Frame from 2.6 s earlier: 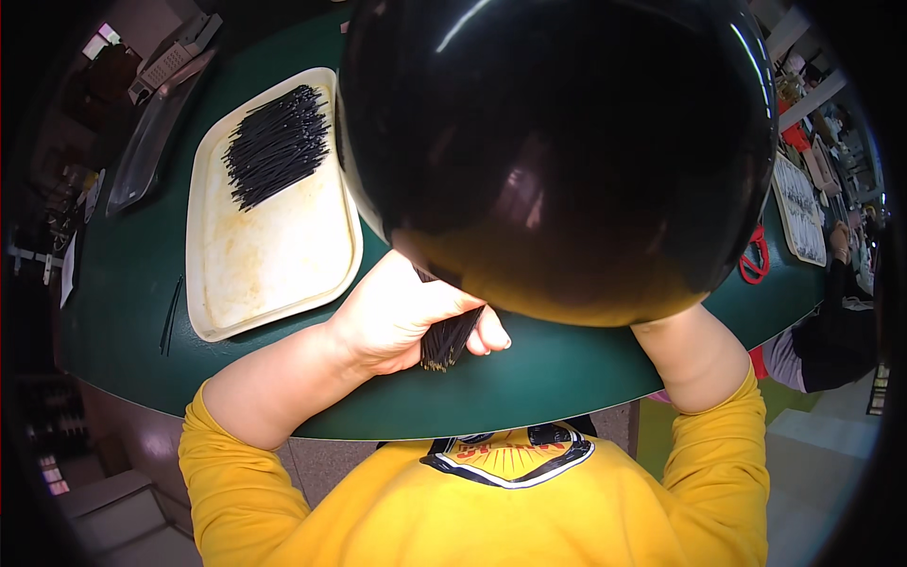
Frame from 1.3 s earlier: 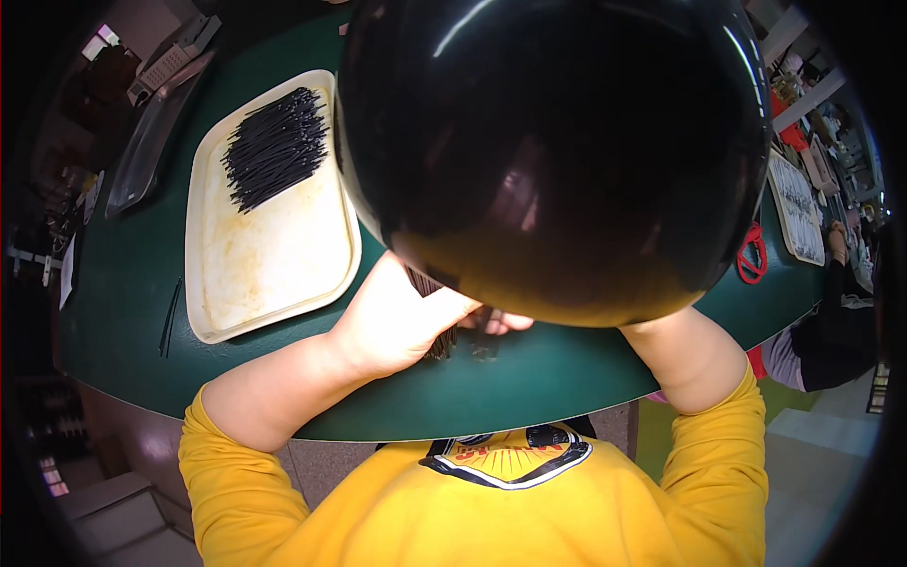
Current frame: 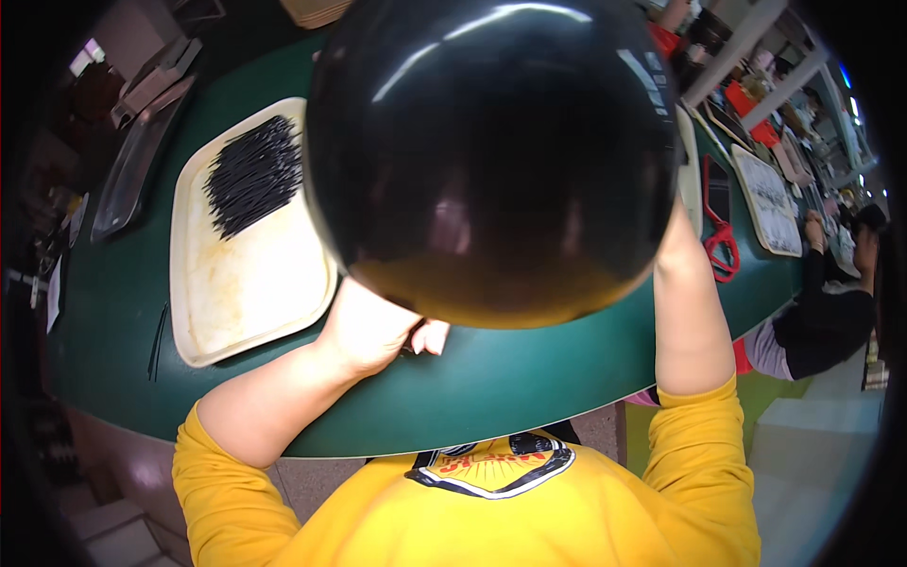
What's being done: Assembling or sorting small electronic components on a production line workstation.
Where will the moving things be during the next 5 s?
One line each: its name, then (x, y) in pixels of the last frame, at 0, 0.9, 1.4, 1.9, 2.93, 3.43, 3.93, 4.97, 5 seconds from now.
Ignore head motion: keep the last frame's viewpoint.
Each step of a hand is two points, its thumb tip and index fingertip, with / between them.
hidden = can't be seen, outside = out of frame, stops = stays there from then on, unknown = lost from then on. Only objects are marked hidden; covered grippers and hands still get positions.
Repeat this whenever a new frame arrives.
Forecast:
bundle of thin black wires: (411, 340) hidden hidden hidden hidden (407, 346) (399, 354) (422, 356) (422, 355)
left hand: (437, 287)/(453, 298) (428, 303)/(435, 285) (424, 303)/(432, 277) (416, 302)/(427, 260) (424, 284)/(408, 239) (435, 304)/(454, 294) (444, 301)/(472, 289) (458, 298)/(468, 281) (461, 299)/(472, 284)
right hand: (581, 155)/(553, 120) (476, 264)/(467, 216) (489, 266)/(480, 227) (486, 262)/(481, 224) (474, 248)/(466, 197) (486, 242)/(482, 169) (514, 277)/(472, 207) (511, 295)/(475, 238) (524, 284)/(486, 213)

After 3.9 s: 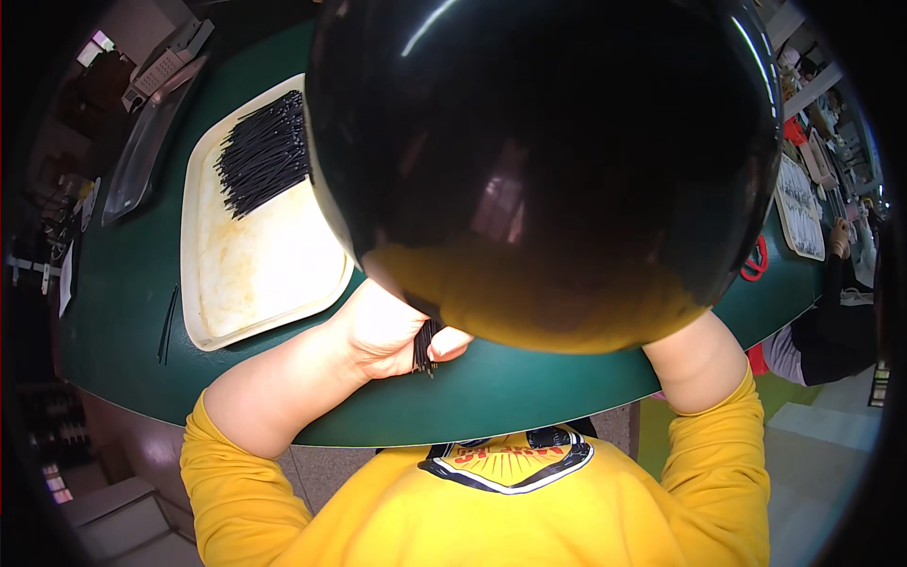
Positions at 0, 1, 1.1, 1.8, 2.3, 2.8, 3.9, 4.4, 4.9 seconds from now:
bundle of thin black wires: (424, 343) (446, 343) (446, 342) (425, 338) (426, 334) (433, 344) hidden (430, 336) hidden
left hand: (475, 288)/(505, 276) (488, 283)/(498, 266) (490, 285)/(502, 269) (471, 271)/(493, 269) (465, 281)/(492, 271) (476, 298)/(487, 292) (460, 281)/(461, 246) (464, 301)/(468, 292) (456, 290)/(465, 276)
right hand: (550, 265)/(507, 188) (545, 284)/(508, 221) (559, 273)/(521, 195) (535, 229)/(516, 163) (537, 254)/(515, 207) (541, 239)/(520, 211) (542, 240)/(556, 238) (547, 243)/(542, 246) (561, 206)/(547, 181)

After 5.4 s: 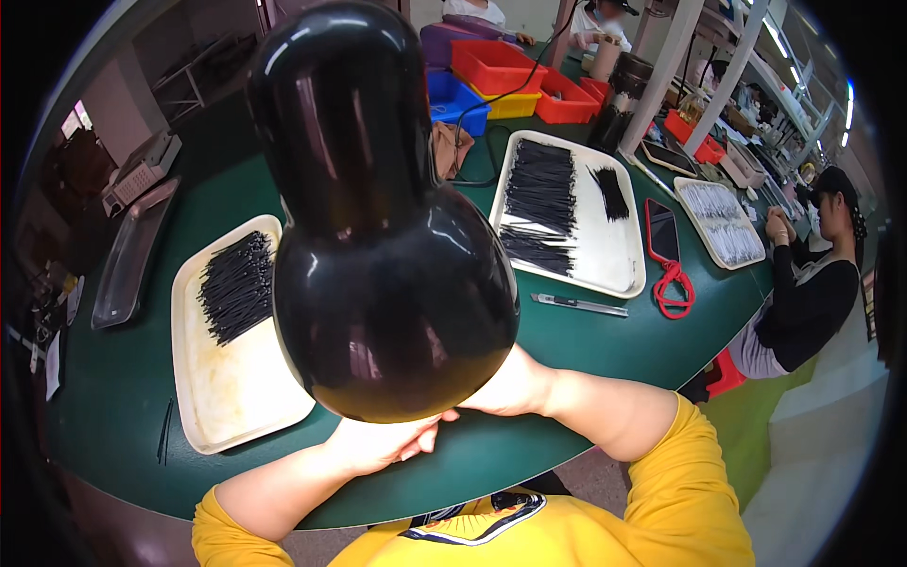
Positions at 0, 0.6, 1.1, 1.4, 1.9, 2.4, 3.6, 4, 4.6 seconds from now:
bundle of thin black wires: hidden (388, 433) (394, 446) (385, 447) (385, 452) hidden hidden hidden hidden
left hand: (435, 399)/(439, 417) (414, 401)/(431, 385) (426, 406)/(437, 385) (419, 406)/(434, 385) (420, 409)/(440, 386) (413, 379)/(425, 402) (427, 405)/(440, 377) (435, 420)/(449, 411) (415, 388)/(427, 379)
right hand: (426, 377)/(420, 364) (466, 343)/(454, 339) (471, 332)/(481, 362) (470, 329)/(470, 348) (469, 328)/(472, 358) (465, 344)/(453, 336) (454, 345)/(459, 370) (439, 362)/(431, 364) (471, 354)/(464, 344)

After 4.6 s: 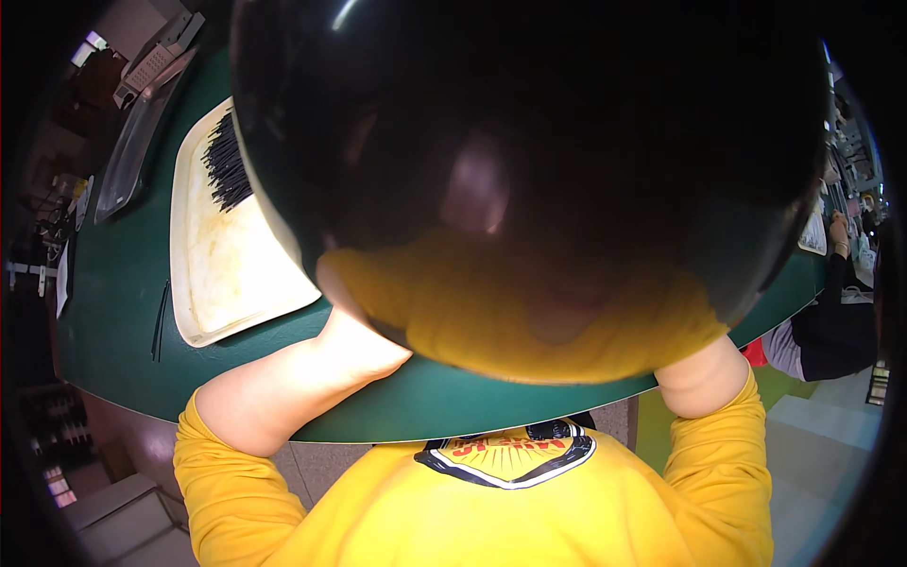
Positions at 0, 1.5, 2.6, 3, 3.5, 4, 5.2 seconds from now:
left hand: (463, 275)/(479, 265) (461, 268)/(475, 274) (451, 260)/(479, 250) (443, 253)/(476, 245) (445, 264)/(468, 251) (451, 268)/(462, 324) (437, 264)/(455, 297)
right hand: (547, 240)/(541, 226) (548, 206)/(543, 234) (547, 218)/(543, 222) (538, 216)/(531, 204) (495, 251)/(482, 269) (509, 226)/(502, 231) (506, 230)/(509, 260)

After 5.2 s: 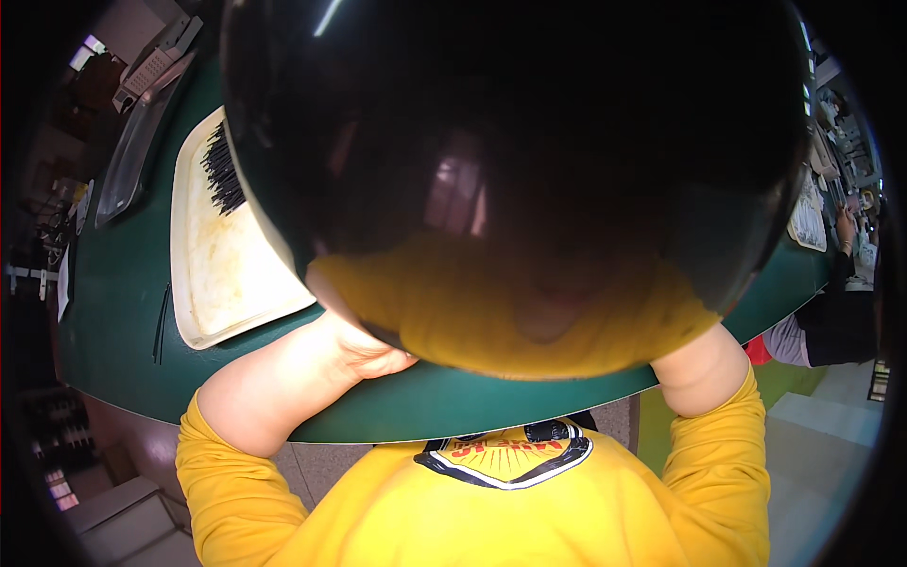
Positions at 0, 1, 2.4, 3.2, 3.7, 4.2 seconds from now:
left hand: (458, 258)/(476, 291) (458, 287)/(476, 265) (460, 253)/(476, 294) (452, 258)/(462, 308) (465, 262)/(491, 298) (477, 260)/(491, 292)
right hand: (529, 223)/(533, 252) (568, 208)/(545, 224) (522, 239)/(512, 238) (533, 229)/(534, 209) (511, 244)/(497, 228) (576, 190)/(576, 240)

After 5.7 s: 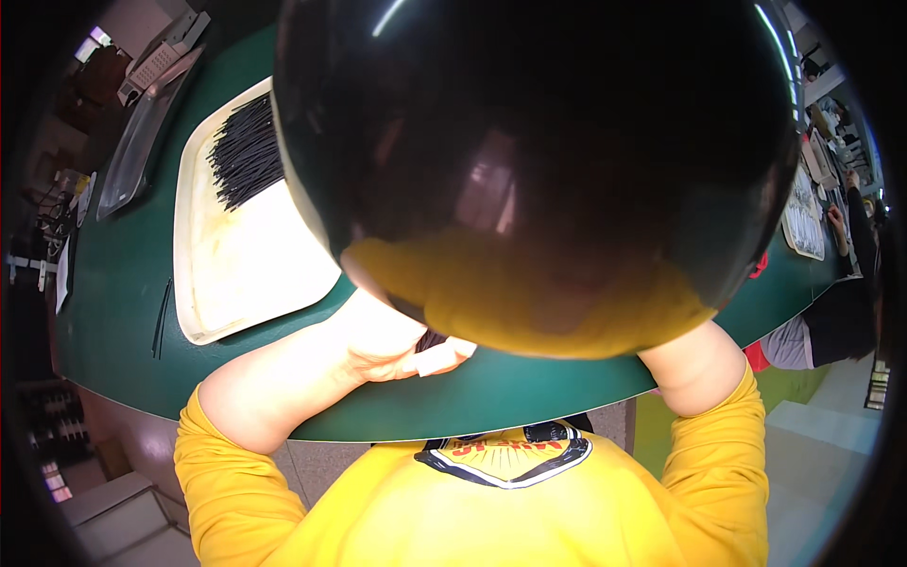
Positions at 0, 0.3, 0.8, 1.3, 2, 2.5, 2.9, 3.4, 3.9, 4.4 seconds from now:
left hand: (480, 293)/(494, 297) (464, 295)/(481, 288) (479, 306)/(497, 303) (478, 279)/(489, 292) (484, 292)/(494, 295) (481, 301)/(494, 297) (459, 291)/(482, 277) (476, 254)/(476, 310) (479, 249)/(480, 318) (497, 288)/(506, 326)
right hand: (516, 265)/(493, 207) (549, 267)/(540, 226) (548, 228)/(531, 239) (555, 218)/(554, 240) (557, 220)/(552, 219) (559, 233)/(544, 230) (556, 222)/(534, 210) (585, 205)/(576, 254) (549, 241)/(531, 246) (526, 258)/(513, 243)

